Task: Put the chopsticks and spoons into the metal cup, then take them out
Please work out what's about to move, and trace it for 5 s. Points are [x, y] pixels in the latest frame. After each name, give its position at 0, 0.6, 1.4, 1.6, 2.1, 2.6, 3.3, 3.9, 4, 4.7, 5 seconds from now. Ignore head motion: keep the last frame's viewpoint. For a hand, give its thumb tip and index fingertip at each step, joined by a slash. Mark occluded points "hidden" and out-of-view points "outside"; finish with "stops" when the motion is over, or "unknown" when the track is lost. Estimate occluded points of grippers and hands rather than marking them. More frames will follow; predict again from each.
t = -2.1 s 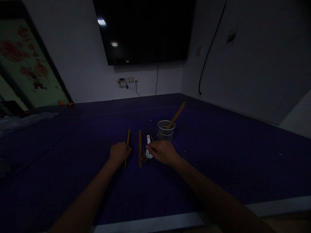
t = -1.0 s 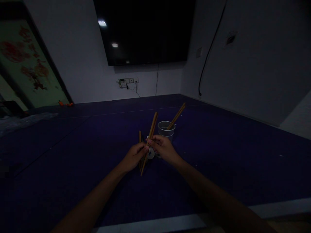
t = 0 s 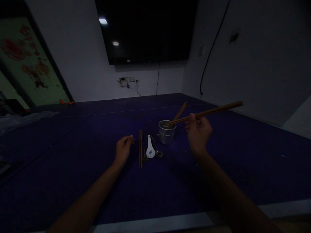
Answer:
pair of wooden chopsticks: [202, 115] [186, 119] [181, 120] [181, 119] [178, 118] [178, 116] [177, 116] [177, 116] [178, 115] [176, 115] [175, 115]
right hand: [192, 114]/[189, 119] [178, 120]/[176, 125] [173, 122]/[174, 126] [173, 121]/[173, 125] [170, 118]/[169, 123] [171, 117]/[169, 121] [169, 119]/[168, 122] [176, 116]/[169, 122] [176, 117]/[170, 123] [174, 117]/[169, 121] [172, 119]/[170, 121]

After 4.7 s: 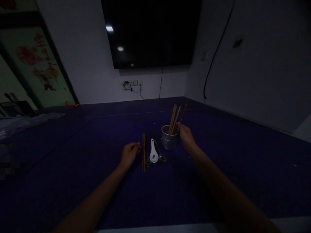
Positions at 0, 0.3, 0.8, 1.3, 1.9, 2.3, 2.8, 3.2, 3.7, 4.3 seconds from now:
left hand: [139, 142]/[141, 149] [139, 142]/[141, 149] [146, 152]/[142, 156] [144, 153]/[141, 157] [146, 154]/[142, 157] [147, 154]/[142, 157] [145, 154]/[142, 156] [144, 154]/[139, 157] stops
right hand: [177, 121]/[172, 126] [176, 124]/[173, 126] [178, 126]/[173, 127] [175, 129]/[169, 132] [153, 147]/[156, 154] [152, 148]/[155, 154] [152, 149]/[155, 155] stops

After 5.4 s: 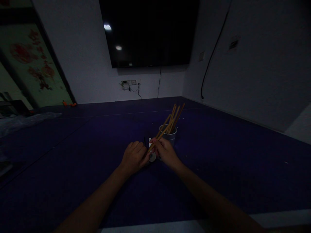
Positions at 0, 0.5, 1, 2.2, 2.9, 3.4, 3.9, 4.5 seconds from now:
pair of wooden chopsticks: [157, 140] [160, 136] [190, 123] [186, 123] [181, 122] [182, 121] hidden hidden
right hand: [153, 138]/[149, 143] [154, 136]/[151, 138] [181, 123]/[177, 122] [178, 124]/[177, 131] [171, 125]/[170, 128] [169, 123]/[168, 125] [165, 121]/[166, 119] [167, 116]/[167, 118]

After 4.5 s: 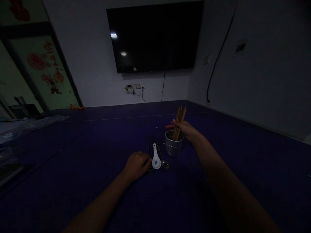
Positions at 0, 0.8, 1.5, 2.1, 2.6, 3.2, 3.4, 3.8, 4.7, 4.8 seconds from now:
right hand: [172, 121]/[172, 123] [172, 122]/[171, 122] [173, 125]/[170, 119] [173, 123]/[171, 119] [174, 122]/[170, 119] [172, 127]/[169, 119] [172, 127]/[170, 120] [172, 134]/[169, 126] [172, 133]/[171, 132] [172, 132]/[171, 132]

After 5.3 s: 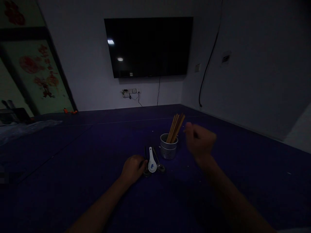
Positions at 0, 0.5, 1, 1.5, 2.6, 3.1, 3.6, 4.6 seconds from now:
metal spoon: [146, 161] [146, 161] [146, 158] [146, 157] [142, 156] [140, 156] stops
left hand: [147, 161]/[145, 167] [146, 162]/[147, 163] [150, 165]/[151, 163] [150, 166]/[151, 165] [146, 162]/[146, 163] [144, 161]/[144, 161] stops
right hand: [184, 125]/[184, 137] [156, 158]/[160, 162] [160, 160]/[161, 163] [160, 161]/[161, 164] [166, 160]/[169, 158] [167, 159]/[169, 153] [164, 158]/[167, 152] [162, 153]/[170, 147]

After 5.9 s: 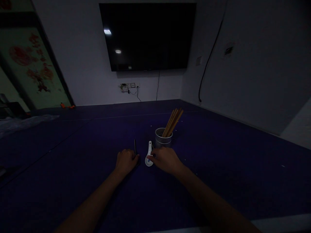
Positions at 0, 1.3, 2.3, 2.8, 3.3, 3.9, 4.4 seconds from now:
metal spoon: [135, 150] [136, 148] [152, 148] [182, 130] [174, 132] stops
left hand: [138, 155]/[134, 161] [137, 155]/[136, 159] [145, 155]/[144, 156] [141, 152]/[142, 154] [141, 152]/[142, 154] [142, 153]/[142, 155] [143, 154]/[143, 156]
right hand: [148, 157]/[152, 157] [148, 156]/[150, 156] [156, 140]/[154, 145] [186, 127]/[181, 129] [175, 129]/[172, 134] [170, 131]/[170, 138] [173, 129]/[174, 130]

